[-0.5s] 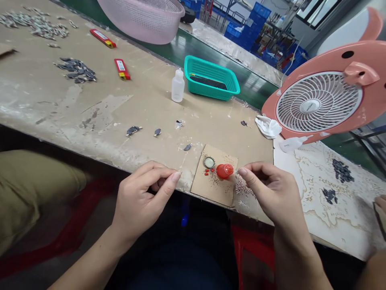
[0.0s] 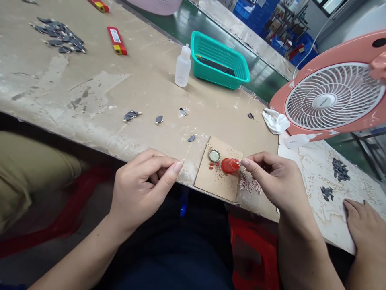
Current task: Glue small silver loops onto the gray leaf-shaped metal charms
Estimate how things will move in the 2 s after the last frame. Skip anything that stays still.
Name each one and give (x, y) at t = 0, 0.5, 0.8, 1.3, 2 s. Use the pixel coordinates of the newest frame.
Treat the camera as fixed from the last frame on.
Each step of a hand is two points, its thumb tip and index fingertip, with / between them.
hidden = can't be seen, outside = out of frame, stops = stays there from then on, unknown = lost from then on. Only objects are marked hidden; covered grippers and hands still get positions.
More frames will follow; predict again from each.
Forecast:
small white-silver pieces: (239, 164) (238, 168) (230, 191) (191, 222) (207, 227)
left hand: (177, 166)/(180, 169) (182, 169)/(186, 171) (167, 157)/(218, 155) (161, 159)/(219, 154) (157, 161)/(214, 150)
right hand: (242, 159)/(245, 167) (242, 167)/(241, 167) (232, 193)/(234, 190) (202, 224)/(196, 227) (211, 226)/(208, 226)

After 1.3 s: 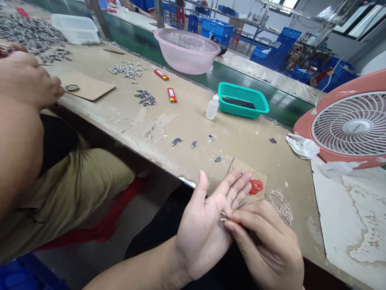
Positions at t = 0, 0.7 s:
small white-silver pieces: (223, 217) (235, 223)
right hand: (231, 221)/(227, 220) (239, 224)/(236, 222)

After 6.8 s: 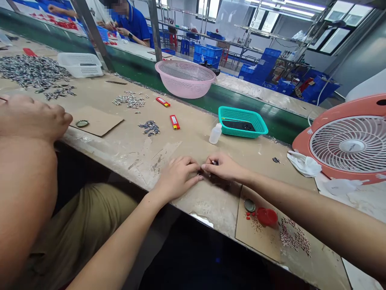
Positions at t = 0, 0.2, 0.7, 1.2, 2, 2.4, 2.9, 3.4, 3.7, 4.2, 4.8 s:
bunch of gray leaf-shaped charms: (213, 165) (216, 184) stops
small silver loop: hidden hidden hidden hidden hidden (330, 268) (309, 267) (304, 271) (299, 270) (298, 232) (278, 212)
left hand: (201, 176)/(201, 171) (197, 169)/(197, 168) (205, 169)/(206, 161) (238, 197)/(234, 178) unknown
right hand: (198, 166)/(208, 172) (200, 168)/(209, 176) (249, 160)/(244, 171) (325, 236)/(318, 233) (328, 246)/(319, 242) (332, 271)/(337, 269) (315, 286)/(354, 285) (311, 277)/(309, 275) (300, 275)/(300, 272) (306, 237)/(302, 237) (285, 215)/(282, 215)

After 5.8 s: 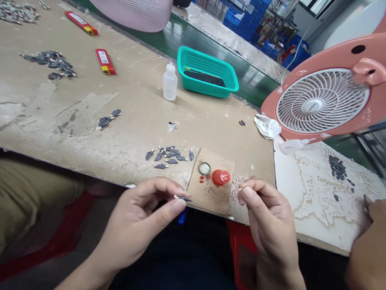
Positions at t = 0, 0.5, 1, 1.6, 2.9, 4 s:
gray leaf-shaped charm: (183, 198) (225, 225) (210, 239) (203, 224) (223, 235) (222, 232)
small silver loop: (239, 189) (240, 225) (229, 179) (226, 178) (232, 237) hidden
left hand: (182, 200)/(182, 199) (226, 231)/(224, 227) (207, 242)/(207, 242) (203, 227)/(202, 226) (225, 242)/(226, 238) (225, 236)/(225, 235)
right hand: (245, 188)/(241, 191) (245, 224)/(243, 225) (234, 181)/(231, 182) (231, 181)/(231, 181) (234, 238)/(235, 239) (228, 234)/(228, 235)

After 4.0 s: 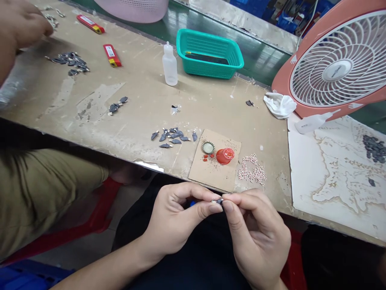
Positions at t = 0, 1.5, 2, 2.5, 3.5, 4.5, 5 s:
gray leaf-shaped charm: (220, 201) (216, 208) (160, 162) (104, 116) stops
small silver loop: hidden hidden (264, 178) (254, 184) (223, 202) (231, 154) (228, 152)
left hand: (222, 205)/(220, 201) (218, 207)/(218, 214) unknown
right hand: (226, 203)/(224, 202) (225, 210)/(220, 213) (269, 184)/(266, 179) (275, 187)/(271, 186) (228, 204)/(224, 203) (235, 153)/(235, 158) (231, 153)/(232, 157)

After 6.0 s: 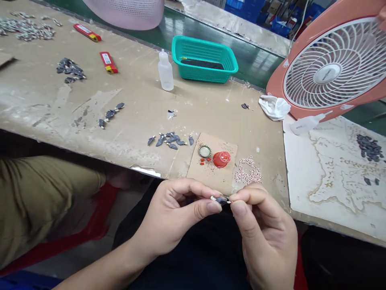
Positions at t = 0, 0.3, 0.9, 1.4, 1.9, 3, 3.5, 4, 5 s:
gray leaf-shaped charm: (221, 200) (220, 202) (199, 183) (218, 200) (217, 204) (218, 201) (218, 203) (217, 206) (106, 121)
small silver loop: (229, 201) (226, 202) (224, 183) (234, 202) (223, 205) hidden hidden hidden hidden
left hand: (223, 205)/(221, 199) (226, 207)/(224, 201) (198, 188)/(195, 183) (218, 205)/(218, 201) (220, 209)/(221, 206) (220, 205)/(220, 201) (221, 207)/(222, 207) (216, 205)/(216, 212) unknown
right hand: (233, 201)/(231, 206) (231, 203)/(228, 206) (229, 186)/(228, 186) (241, 207)/(237, 209) (228, 207)/(225, 209) (228, 203)/(224, 208) (226, 204)/(222, 207) (223, 208)/(218, 207) (266, 183)/(262, 179)

